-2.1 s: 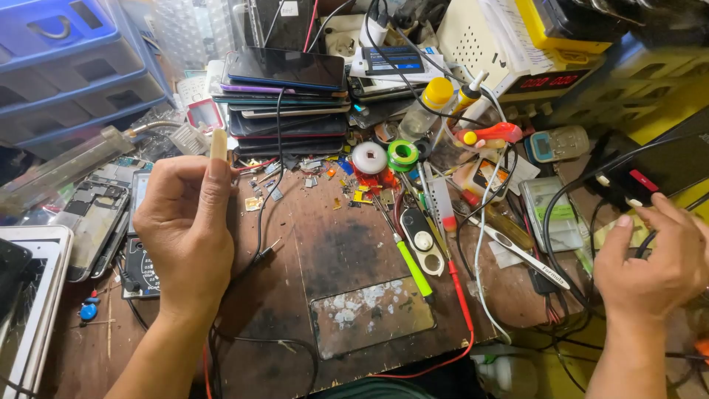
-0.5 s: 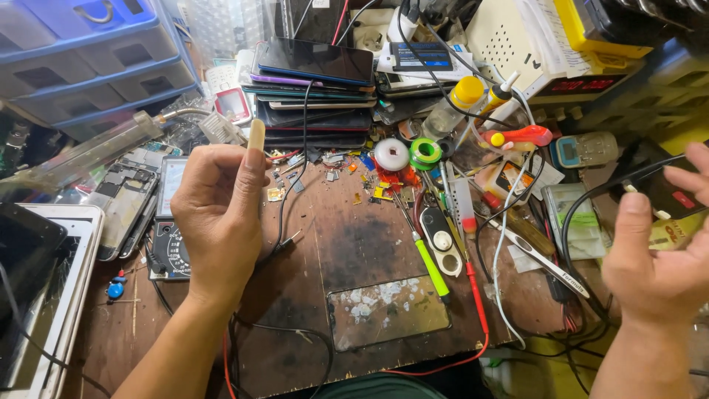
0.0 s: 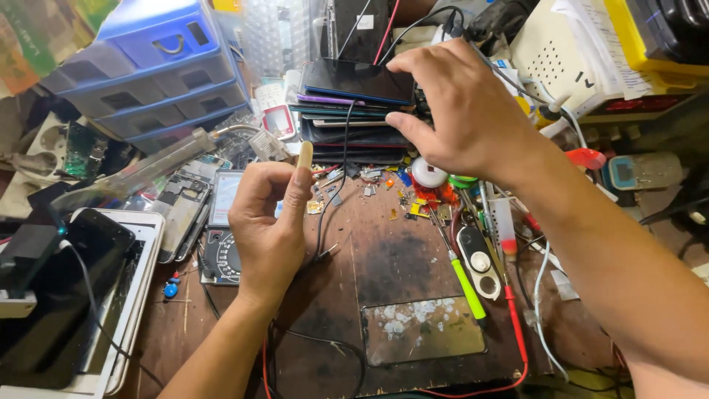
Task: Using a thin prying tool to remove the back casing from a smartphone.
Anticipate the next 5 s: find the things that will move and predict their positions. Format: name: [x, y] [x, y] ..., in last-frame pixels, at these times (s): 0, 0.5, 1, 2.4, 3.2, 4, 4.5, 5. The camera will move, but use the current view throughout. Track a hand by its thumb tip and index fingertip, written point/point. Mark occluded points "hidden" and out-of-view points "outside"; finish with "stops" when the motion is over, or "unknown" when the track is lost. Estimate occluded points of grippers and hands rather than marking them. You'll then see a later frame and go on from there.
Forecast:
blue smartphone: [357, 81] [348, 79] [358, 80] [395, 208] [397, 251] [343, 220] [348, 225] [318, 209]
left hand: [302, 171]/[305, 186] [305, 169]/[307, 185] [307, 170]/[308, 188] [370, 218]/[359, 202] [371, 252]/[392, 229] [335, 196]/[361, 196] [333, 190]/[351, 192] [309, 180]/[303, 164]
right hand: [391, 118]/[396, 68] [368, 112]/[374, 57] [378, 110]/[379, 54] [432, 230]/[431, 208] [437, 246]/[426, 221] [541, 207]/[548, 185] [555, 239]/[558, 222] [555, 244]/[561, 229]

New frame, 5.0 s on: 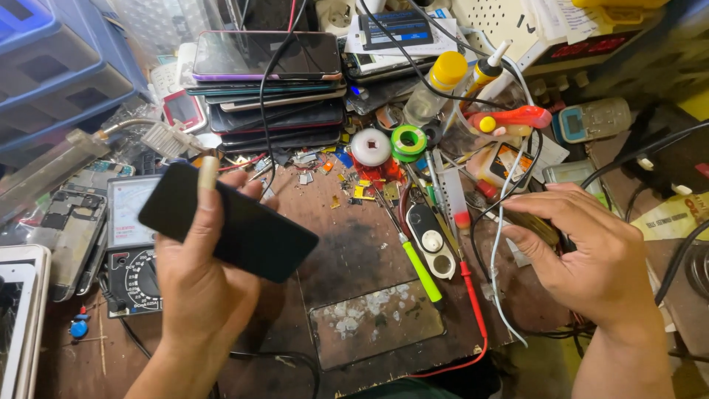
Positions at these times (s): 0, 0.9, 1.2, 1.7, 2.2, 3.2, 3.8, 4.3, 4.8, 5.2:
blue smartphone: [229, 223] [241, 252] [254, 259] [280, 242] [315, 263] [327, 267] [306, 244] [311, 251] [287, 237] [285, 234]
black and white loupe with ejector pin: [430, 239] [430, 239] [422, 228] [439, 214] [379, 194] [357, 216] [357, 227] [362, 227] [378, 220] [366, 244]
left hand: [206, 193]/[205, 169] [294, 223]/[282, 216] [310, 233]/[298, 224] [267, 210]/[293, 182] [301, 224]/[314, 202] [316, 215]/[327, 231] [288, 206]/[296, 225] [307, 218]/[312, 234] [253, 190]/[251, 172] [248, 178]/[266, 187]
right hand: [503, 226]/[509, 209] [412, 250]/[428, 215] [411, 242]/[417, 204] [457, 212]/[426, 179] [367, 209]/[361, 193] [338, 230]/[333, 218] [342, 236]/[321, 206] [324, 235]/[326, 223] [352, 223]/[351, 228] [333, 249]/[338, 255]

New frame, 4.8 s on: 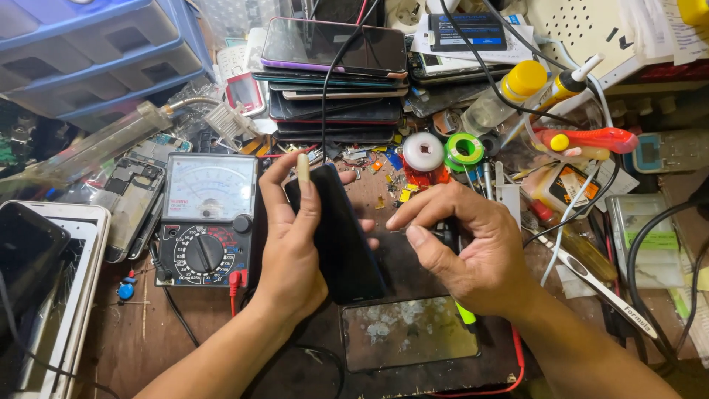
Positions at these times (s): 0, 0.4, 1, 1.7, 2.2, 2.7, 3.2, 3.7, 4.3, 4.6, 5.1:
black and white loupe with ejector pin: [441, 233] [426, 256] [425, 254] [424, 257] [421, 254] [423, 254] [420, 254] [422, 256] [423, 255] [413, 268] [410, 272]
left hand: [313, 184]/[308, 164] [307, 171]/[320, 181] [320, 177]/[324, 174] [320, 181]/[323, 166] [320, 179]/[324, 168] [322, 180]/[323, 163] [320, 180]/[324, 166] [321, 180]/[324, 168] [321, 179]/[324, 163] [300, 174]/[333, 182] [303, 174]/[335, 179]
right hand: [412, 231]/[409, 237] [390, 256]/[394, 263] [385, 253]/[388, 260] [385, 257]/[387, 263] [385, 256]/[385, 262] [384, 256]/[386, 260] [384, 257]/[384, 261] [384, 257]/[384, 261] [383, 256]/[384, 261] [375, 272]/[373, 269] [370, 274]/[370, 271]

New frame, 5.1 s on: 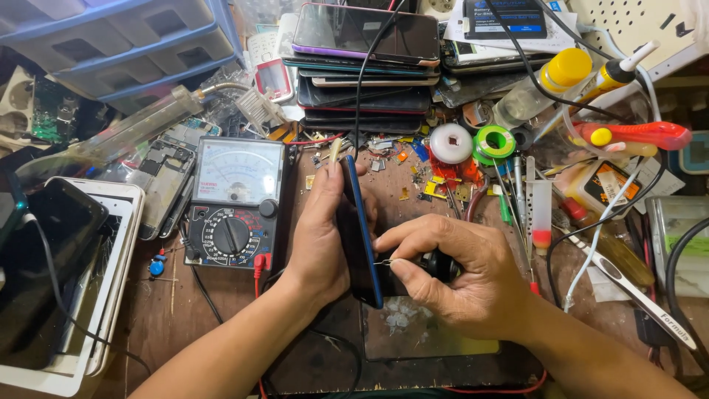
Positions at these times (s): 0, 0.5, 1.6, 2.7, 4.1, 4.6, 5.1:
blue smartphone: [359, 233] [363, 225] [357, 216] [356, 217] [363, 233] [345, 219] [341, 220]
black and white loupe with ejector pin: [439, 265] [442, 263] [451, 246] [501, 213] [513, 238] stops
small SIM card tray: hidden hidden hidden hidden hidden [415, 248] [420, 199]
left hand: [332, 163]/[363, 169] [340, 165]/[350, 167] [368, 180]/[334, 158] [353, 179]/[328, 157] [378, 212]/[336, 182] [359, 193]/[320, 168] [346, 183]/[311, 160]
right hand: [398, 265]/[397, 262] [405, 256]/[407, 257] [410, 240]/[409, 240] [458, 203]/[466, 184] [412, 251]/[406, 236] [435, 237]/[412, 237] [436, 197]/[420, 185]

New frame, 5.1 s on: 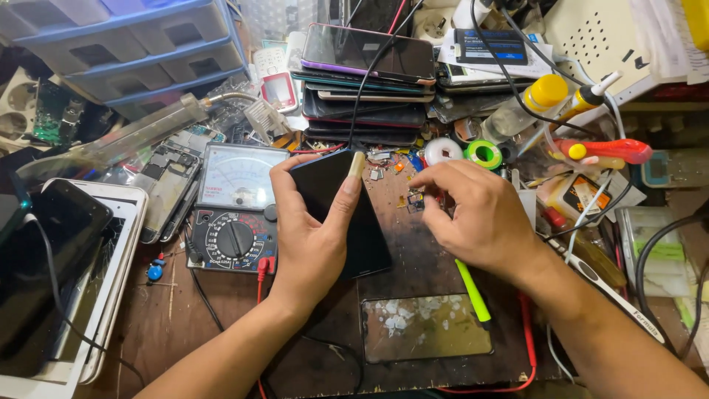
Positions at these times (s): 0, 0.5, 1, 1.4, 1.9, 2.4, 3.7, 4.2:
blue smartphone: [345, 216] [354, 223] [355, 222] [357, 221] [367, 230] [367, 234] [370, 241] [381, 253]
small SIM card tray: [415, 201] [405, 190] stops
left hand: [351, 181]/[317, 160] [355, 179]/[330, 162] [345, 178]/[334, 157] [354, 179]/[342, 158] [372, 186]/[362, 166] [373, 189]/[361, 168] [378, 193]/[371, 174] [390, 210]/[378, 191]
right hand: [430, 199]/[416, 188] [422, 182]/[406, 170] [402, 267]/[382, 239] [394, 275]/[380, 255] [395, 281]/[393, 268] [395, 286]/[392, 273] [397, 281]/[398, 275] [407, 261]/[413, 239]

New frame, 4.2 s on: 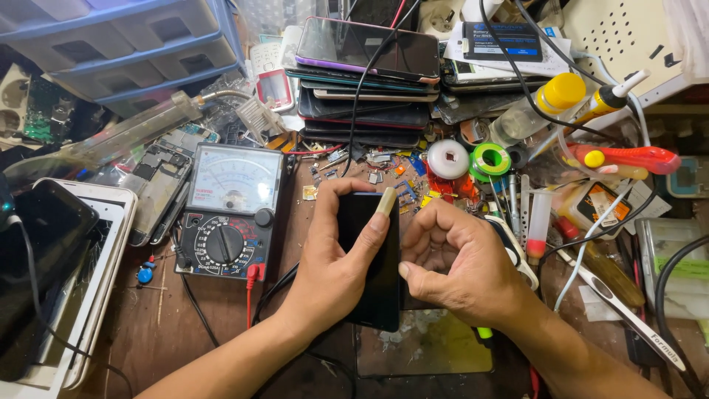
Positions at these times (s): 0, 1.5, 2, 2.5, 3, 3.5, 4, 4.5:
blue smartphone: [371, 260] [390, 272] [389, 220] [388, 226] [387, 241] [390, 264] [393, 281] [393, 281]
left hand: [380, 216]/[369, 195] [436, 303]/[397, 218] [403, 253]/[368, 184] [399, 256]/[372, 190] [396, 268]/[376, 217] [391, 284]/[382, 243] [389, 306]/[392, 252] [391, 310]/[393, 252]
right hand: [400, 269]/[406, 246] [428, 242]/[414, 222] [444, 229]/[450, 210] [443, 240]/[442, 223] [432, 261]/[426, 215] [429, 249]/[414, 228] [435, 264]/[423, 256] [437, 264]/[419, 255]

